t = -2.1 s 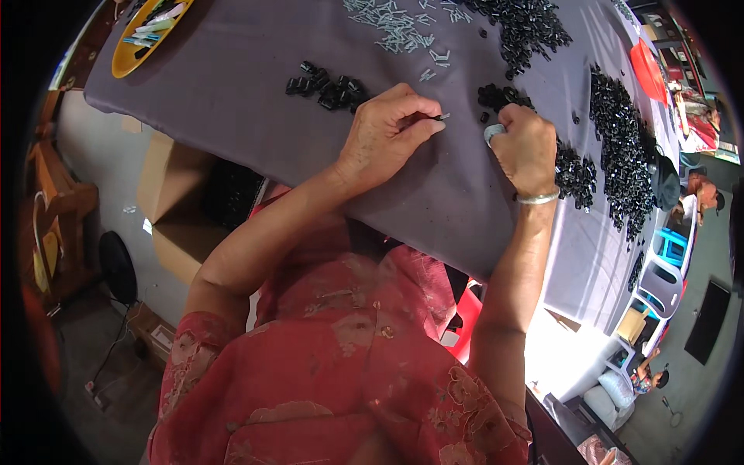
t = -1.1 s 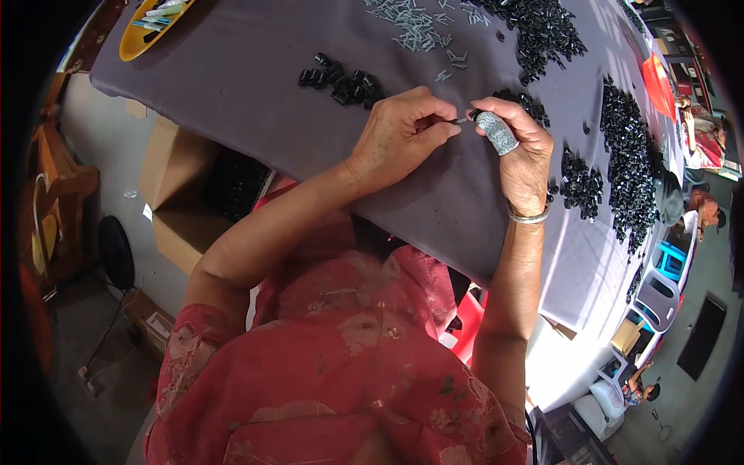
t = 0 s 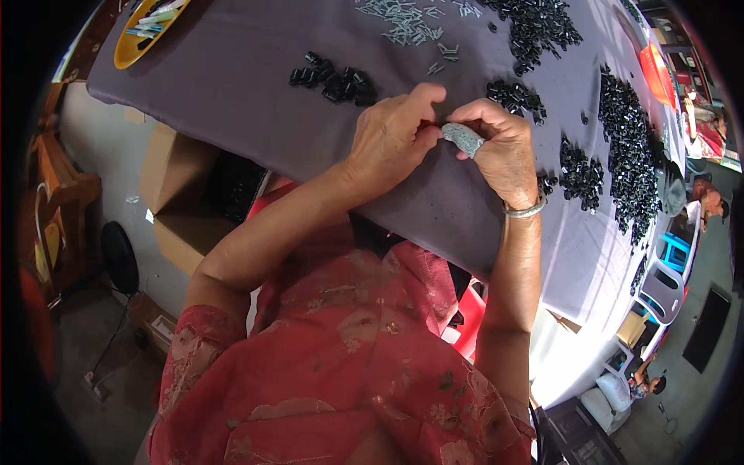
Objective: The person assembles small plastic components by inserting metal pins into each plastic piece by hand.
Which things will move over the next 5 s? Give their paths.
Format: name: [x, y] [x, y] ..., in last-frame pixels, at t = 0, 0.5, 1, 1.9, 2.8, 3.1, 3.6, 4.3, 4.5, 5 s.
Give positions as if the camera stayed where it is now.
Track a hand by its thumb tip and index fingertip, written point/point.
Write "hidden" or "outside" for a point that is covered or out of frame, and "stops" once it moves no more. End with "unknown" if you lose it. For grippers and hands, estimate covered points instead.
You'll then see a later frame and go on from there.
small black plastic piece: hidden hidden hidden hidden hidden hidden [435, 134] [418, 99] [419, 101] [423, 97]
left hand: [433, 131]/[443, 103] [427, 128]/[443, 88] [418, 134]/[443, 100] [382, 103]/[399, 90] [416, 125]/[423, 119] [422, 126]/[428, 119] [432, 144]/[439, 120] [413, 105]/[425, 94] [416, 104]/[425, 95] [420, 104]/[427, 93]
right hand: [450, 128]/[449, 119] [443, 126]/[447, 124] [435, 133]/[443, 133] [520, 115]/[519, 100] [524, 130]/[529, 121] [531, 142]/[535, 134] [448, 138]/[439, 134] [459, 76]/[454, 62] [450, 73]/[447, 62] [451, 100]/[449, 95]

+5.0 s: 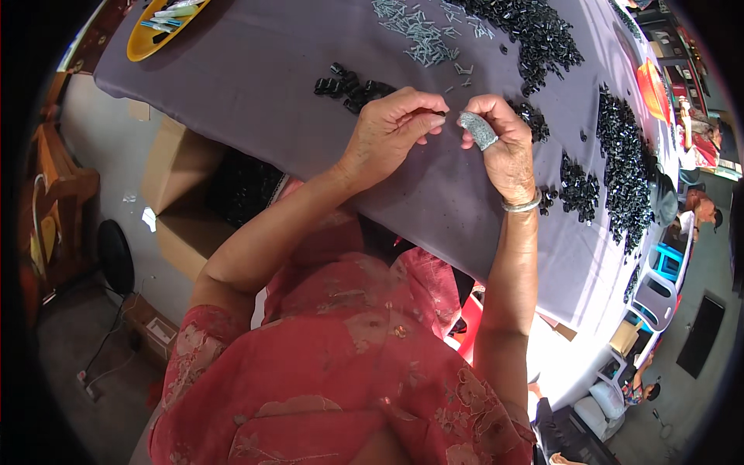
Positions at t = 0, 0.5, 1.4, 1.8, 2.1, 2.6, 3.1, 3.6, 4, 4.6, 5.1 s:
small black plastic piece: [441, 114] [442, 122] [444, 133] [445, 136] [447, 127] [437, 122] [438, 119] [438, 116] [438, 117] [439, 119] [445, 122]
small metal pin: [458, 114] [449, 122] [450, 134] [449, 136] [455, 127] [452, 123] [448, 119] [444, 115] [444, 116] [445, 118] [451, 121]
left hand: [437, 120]/[444, 110] [440, 130]/[443, 120] [439, 139]/[446, 129] [439, 140]/[446, 130] [444, 133]/[446, 125] [436, 127]/[440, 116] [434, 126]/[440, 116] [438, 121]/[442, 112] [440, 124]/[443, 114] [440, 126]/[443, 117] [444, 130]/[448, 121]
right hand: [465, 117]/[463, 113] [455, 124]/[457, 108] [460, 135]/[462, 107] [458, 136]/[460, 111] [469, 130]/[473, 102] [449, 125]/[455, 120] [448, 120]/[449, 111] [564, 143]/[562, 131] [521, 138]/[529, 138] [530, 127]/[520, 113] [517, 124]/[510, 109]

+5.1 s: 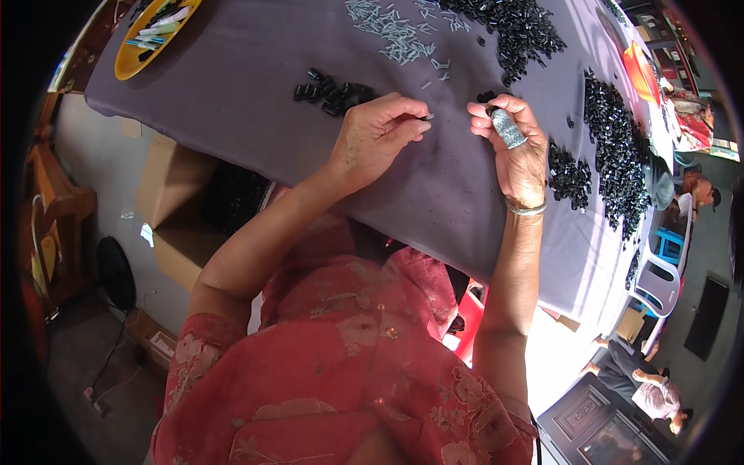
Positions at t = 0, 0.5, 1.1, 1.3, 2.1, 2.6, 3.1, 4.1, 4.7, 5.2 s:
small black plastic piece: [424, 117] [429, 120] [430, 125] [435, 127] [432, 137] hidden hidden hidden hidden hidden
small black plastic piece: [491, 110] [459, 115] [442, 120] [442, 124] [436, 134] hidden hidden hidden hidden hidden
left hand: [424, 126]/[428, 116] [425, 130]/[429, 119] [426, 131]/[430, 120] [429, 132]/[431, 120] [430, 143]/[431, 124] [425, 157]/[439, 125] [409, 161]/[431, 126] [384, 131]/[403, 113] [402, 133]/[417, 123] [429, 150]/[432, 127]
right hand: [498, 114]/[490, 100] [469, 118]/[461, 103] [447, 124]/[444, 111] [447, 127]/[445, 115] [440, 142]/[441, 130] [429, 155]/[434, 151] [425, 163]/[429, 160] [527, 136]/[524, 122] [511, 131]/[514, 123] [446, 141]/[442, 135]

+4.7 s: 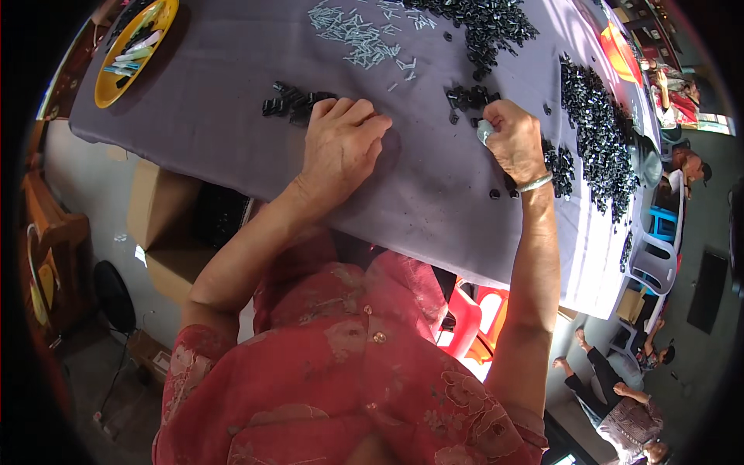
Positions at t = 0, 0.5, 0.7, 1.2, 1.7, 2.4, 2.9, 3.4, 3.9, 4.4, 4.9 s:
small black plastic piece: hidden [403, 141] [398, 143] [387, 114] [383, 110] [388, 115] [392, 124] [390, 119] [379, 118] [384, 116] [386, 116]
left hand: [374, 137]/[387, 126] [400, 152]/[400, 129] [397, 153]/[399, 134] [385, 123]/[390, 111] [384, 118]/[388, 108] [386, 124]/[390, 113] [386, 131]/[390, 118] [387, 127]/[390, 116] stops
right hand: [487, 124]/[489, 116] [418, 141]/[412, 135] [413, 147]/[403, 139] [417, 83]/[405, 70] [416, 101]/[412, 94] [403, 117]/[403, 93] [406, 122]/[403, 97] [410, 116]/[410, 89] [394, 117]/[394, 113] [411, 107]/[409, 102] [489, 113]/[485, 99]

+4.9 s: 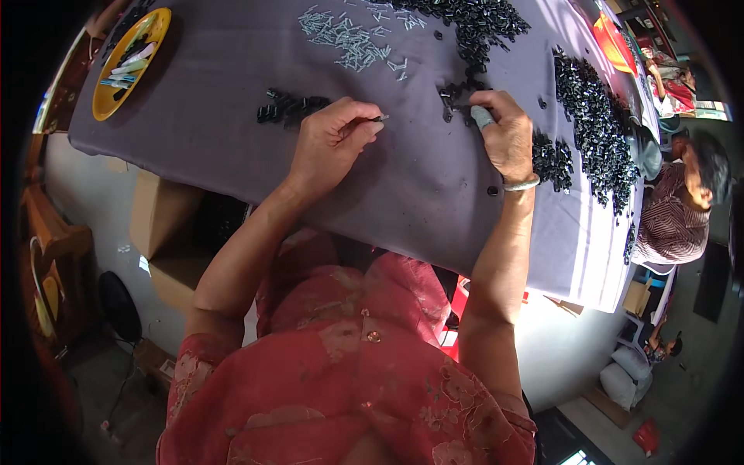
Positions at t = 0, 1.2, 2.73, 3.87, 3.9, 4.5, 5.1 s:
small black plastic piece: [378, 119] [383, 122] [384, 120] [390, 125] [390, 125] [389, 129] hidden
small black plastic piece: hidden hidden hidden [406, 121] [405, 121] [397, 129] [400, 143]
left hand: [378, 126]/[381, 118] [381, 130]/[384, 119] [381, 129]/[386, 117] [383, 131]/[389, 121] [384, 131]/[389, 121] [386, 136]/[391, 109] [392, 150]/[406, 116]
right hand: [482, 109]/[477, 96] [470, 114]/[477, 105] [443, 139]/[449, 129] [413, 126]/[410, 117] [413, 126]/[409, 117] [405, 132]/[403, 122] [407, 145]/[404, 135]

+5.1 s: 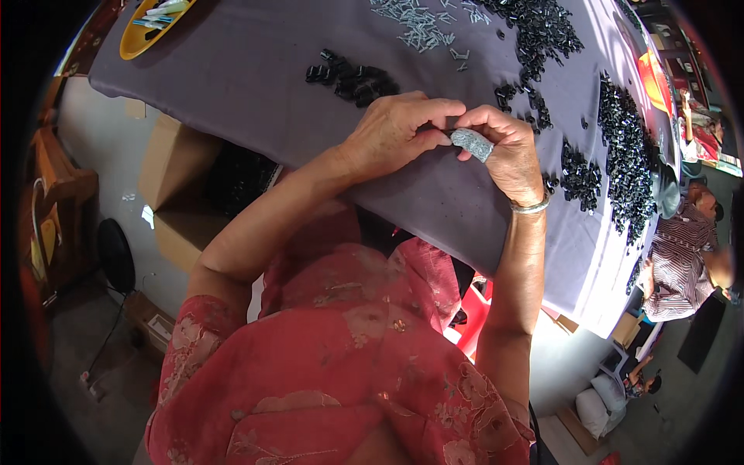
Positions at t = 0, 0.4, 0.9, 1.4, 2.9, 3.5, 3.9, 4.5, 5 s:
small black plastic piece: hidden hidden hidden hidden [456, 118] [430, 99] [430, 96] [440, 104] [450, 122]
small metal pin: hidden hidden hidden hidden hidden hidden [472, 131] [470, 158] [463, 127]
small metal pin: hidden hidden hidden hidden hidden [458, 55] [476, 110] [476, 110] hidden
left hand: [440, 137]/[462, 106] [436, 136]/[458, 107] [412, 139]/[441, 104] [416, 136]/[445, 106] [453, 128]/[458, 117] [429, 107]/[429, 100] [430, 104]/[430, 96] [437, 111]/[436, 101] [443, 131]/[451, 120]
right hand: [456, 135]/[455, 125] [442, 134]/[447, 129] [431, 139]/[436, 134] [437, 138]/[441, 135] [458, 130]/[458, 121] [485, 95]/[467, 68] [513, 103]/[522, 90] [468, 167]/[475, 157] [472, 130]/[472, 123]

